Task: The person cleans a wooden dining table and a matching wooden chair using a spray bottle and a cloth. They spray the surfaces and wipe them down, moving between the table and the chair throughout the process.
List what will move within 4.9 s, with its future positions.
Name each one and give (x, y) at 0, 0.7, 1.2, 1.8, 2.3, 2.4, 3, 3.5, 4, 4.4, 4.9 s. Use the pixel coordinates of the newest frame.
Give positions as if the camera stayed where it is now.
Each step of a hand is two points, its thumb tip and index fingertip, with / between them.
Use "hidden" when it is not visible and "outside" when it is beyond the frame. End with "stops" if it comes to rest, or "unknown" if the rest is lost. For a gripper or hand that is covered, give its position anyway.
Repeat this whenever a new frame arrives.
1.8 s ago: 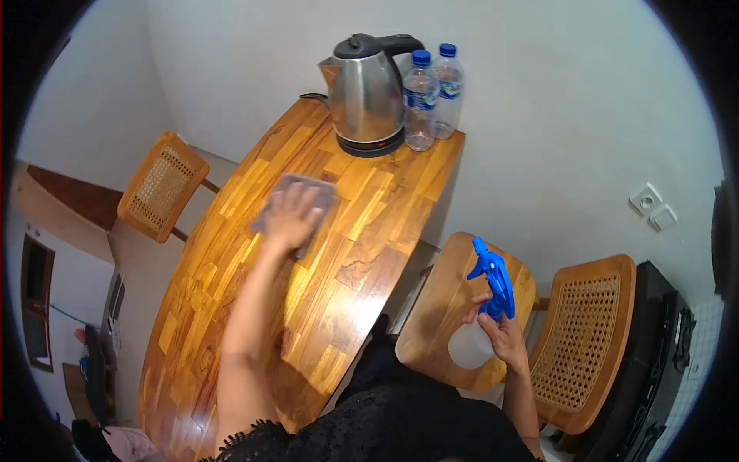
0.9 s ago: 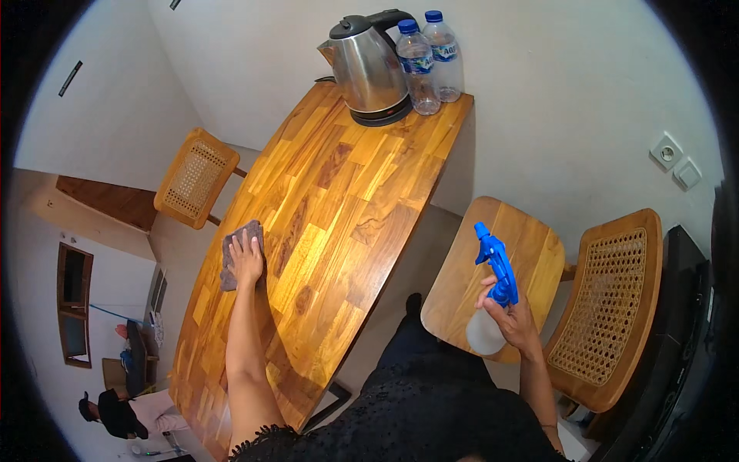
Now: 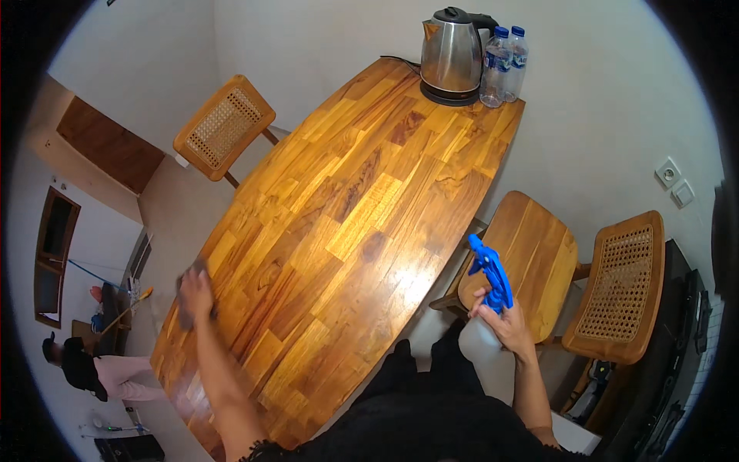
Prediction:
gray cleaning cloth: (194, 292) (300, 181) (415, 204) (463, 186) (483, 139) (478, 148) (393, 288) (318, 203) (374, 297) (272, 270) (432, 148)
white spray bottle with blue trigger: (488, 304) (535, 295) (529, 295) (538, 281) (552, 274) (547, 276) (486, 321) (493, 376) (485, 410) (523, 409) (527, 319)
left hand: (203, 273)/(193, 266) (325, 177)/(316, 161) (434, 228)/(443, 202) (489, 215)/(497, 188) (504, 159)/(513, 137) (499, 169)/(510, 146) (421, 321)/(435, 288) (347, 198)/(339, 175) (401, 312)/(403, 281) (297, 253)/(280, 236) (463, 154)/(457, 135)
right hand: (477, 307)/(477, 294) (523, 300)/(524, 288) (513, 302)/(515, 291) (527, 282)/(528, 275) (543, 275)/(544, 267) (536, 277)/(537, 269) (468, 330)/(482, 304) (474, 381)/(503, 344) (467, 417)/(487, 378) (506, 415)/(524, 382) (510, 325)/(521, 292)

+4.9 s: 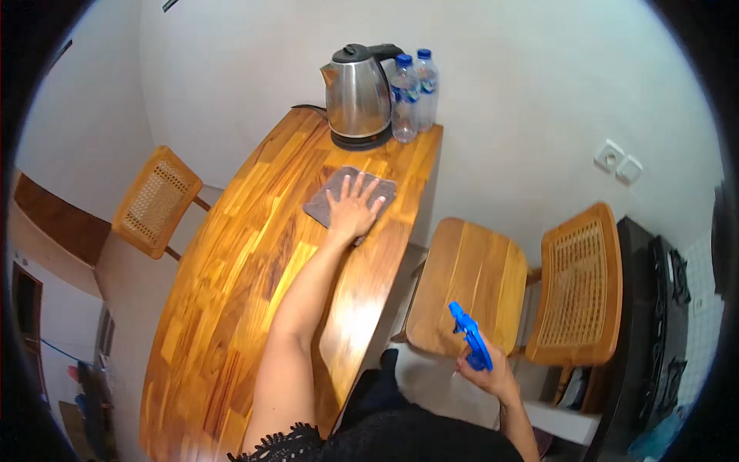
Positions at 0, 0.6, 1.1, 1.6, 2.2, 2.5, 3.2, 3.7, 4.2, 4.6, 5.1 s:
gray cleaning cloth: (350, 201) (239, 296) (178, 355) (347, 179) (204, 295) (241, 302) (199, 342) (169, 340) (294, 435) (332, 288) (278, 424)
white spray bottle with blue trigger: (476, 355) (452, 317) (471, 380) (492, 380) (475, 390) (473, 425) (451, 456) outside outside outside outside
right hand: (458, 364)/(464, 330) (438, 330)/(438, 294) (455, 393)/(458, 360) (478, 385)/(491, 359) (462, 399)/(468, 364) (459, 435)/(464, 402) outside/(447, 436) outside outside outside/(427, 438) outside/(375, 444)

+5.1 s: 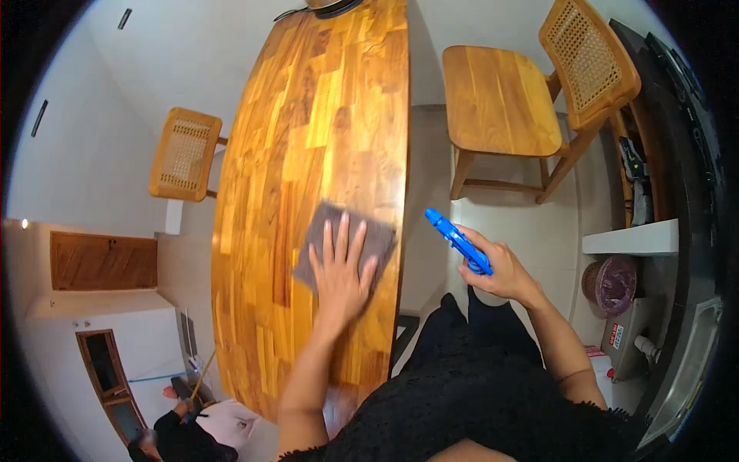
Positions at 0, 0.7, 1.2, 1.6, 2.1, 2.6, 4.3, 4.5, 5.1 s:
gray cleaning cloth: (344, 248) (312, 136) (260, 110) (214, 306) (227, 326) hidden (325, 217) (364, 85) (371, 39)
white spray bottle with blue trigger: (475, 259) (488, 214) (491, 146) (454, 187) (448, 217) (495, 176) (470, 196) (494, 156) (499, 122)
left hand: (372, 259)/(362, 225) (337, 127)/(321, 111) (271, 92)/(257, 93) (209, 287)/(206, 292) (226, 306)/(215, 306) unknown
right hand: (463, 271)/(454, 225) (478, 225)/(477, 189) (482, 154)/(480, 124) (447, 199)/(436, 160) (439, 229)/(431, 189) (485, 182)/(485, 150) (457, 205)/(454, 169) (484, 161)/(482, 133) (490, 128)/(486, 101)

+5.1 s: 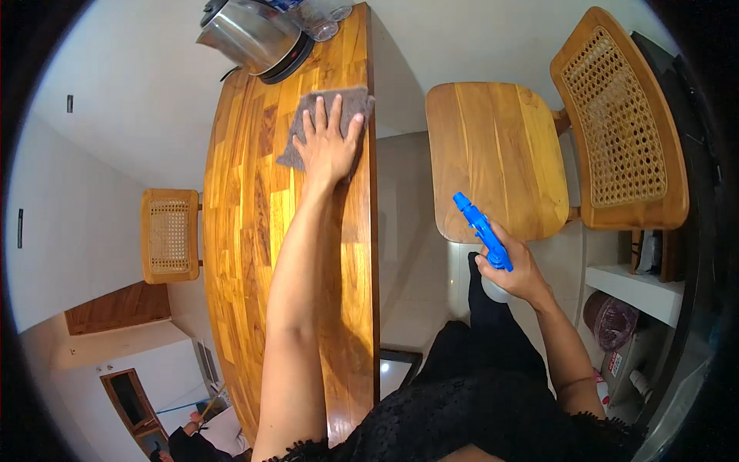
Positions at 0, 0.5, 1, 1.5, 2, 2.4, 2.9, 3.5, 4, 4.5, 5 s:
gray cleaning cloth: (326, 129) (293, 424) (274, 426) (259, 149) (298, 98) (298, 98) (288, 108) (220, 177) (325, 162) (661, 108) (600, 23)
white spray bottle with blue trigger: (493, 253) (434, 347) (442, 321) (506, 226) (455, 137) (299, 143) (205, 324) (219, 376) (185, 279) (404, 76) (410, 94)
left hand: (360, 120)/(335, 99) (311, 423)/(288, 411) (275, 416)/(260, 411) (279, 129)/(258, 126) (355, 115)/(328, 85) (333, 171)/(314, 133) (210, 322)/(205, 314) (216, 376)/(216, 367) (180, 284)/(185, 276) (429, 80)/(414, 74) (432, 103)/(423, 95)
right hand: (481, 262)/(481, 218) (421, 356)/(412, 317) (429, 332)/(423, 290) (495, 235)/(496, 195) (425, 145)/(419, 108) (263, 172)/(262, 101) (285, 140)/(277, 112) (229, 201)/(219, 194) (348, 205)/(322, 189) (657, 143)/(661, 105) (598, 26)/(595, 6)

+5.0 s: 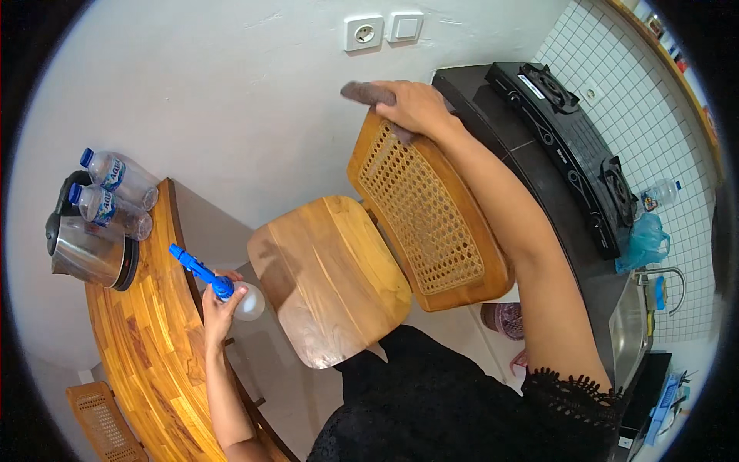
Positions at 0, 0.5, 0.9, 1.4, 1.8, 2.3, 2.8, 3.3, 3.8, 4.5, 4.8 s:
gray cleaning cloth: (383, 104) (540, 205) (467, 197) (390, 99) (373, 185) (334, 253) (328, 227) (331, 216) (343, 222) (379, 272) (339, 319)
white spray bottle with blue trigger: (224, 288) (244, 281) (246, 280) (239, 286) (240, 281) (217, 280) (227, 289) (232, 280) (263, 365) (292, 428) (282, 437)
left hand: (245, 289)/(235, 282) (263, 285)/(254, 276) (267, 291)/(259, 280) (263, 296)/(252, 287) (259, 291)/(249, 283) (234, 275)/(221, 267) (242, 295)/(225, 281) (241, 296)/(235, 275) (274, 378)/(261, 361) (310, 435)/(289, 425) (303, 440)/(281, 424)
right hand: (381, 113)/(376, 87) (542, 217)/(550, 185) (462, 221)/(454, 191) (364, 120)/(361, 113) (370, 214)/(366, 204) (321, 269)/(313, 258) (304, 237)/(303, 223) (311, 222)/(312, 204) (325, 242)/(314, 231) (360, 293)/(352, 281) (345, 341)/(328, 335)

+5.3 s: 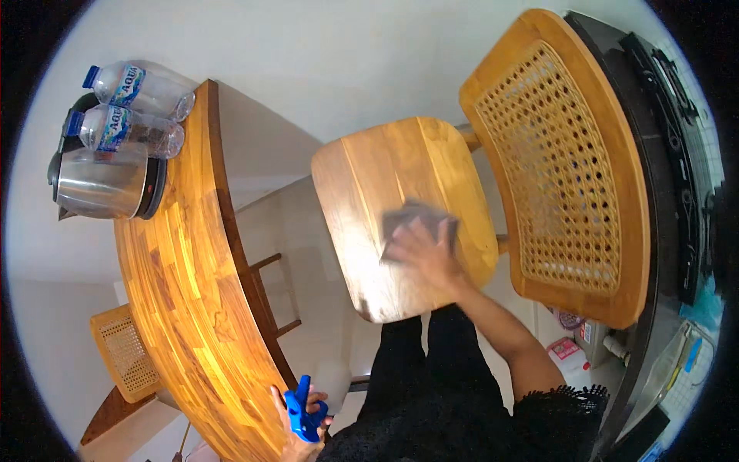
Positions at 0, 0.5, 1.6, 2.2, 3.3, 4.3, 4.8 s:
gray cleaning cloth: (418, 232) (337, 219) (349, 193) (357, 218) (376, 269) stops
left hand: (331, 413)/(291, 379) (341, 416)/(313, 394) (344, 411)/(315, 390) (340, 411)/(295, 385) (338, 407)/(323, 403) (341, 408)/(321, 395) (338, 409)/(324, 390)
right hand: (408, 261)/(392, 250) (332, 255)/(313, 242) (346, 224)/(323, 208) (358, 217)/(352, 195) (348, 222)/(345, 219) (395, 325)/(386, 314) (375, 281)/(369, 271)

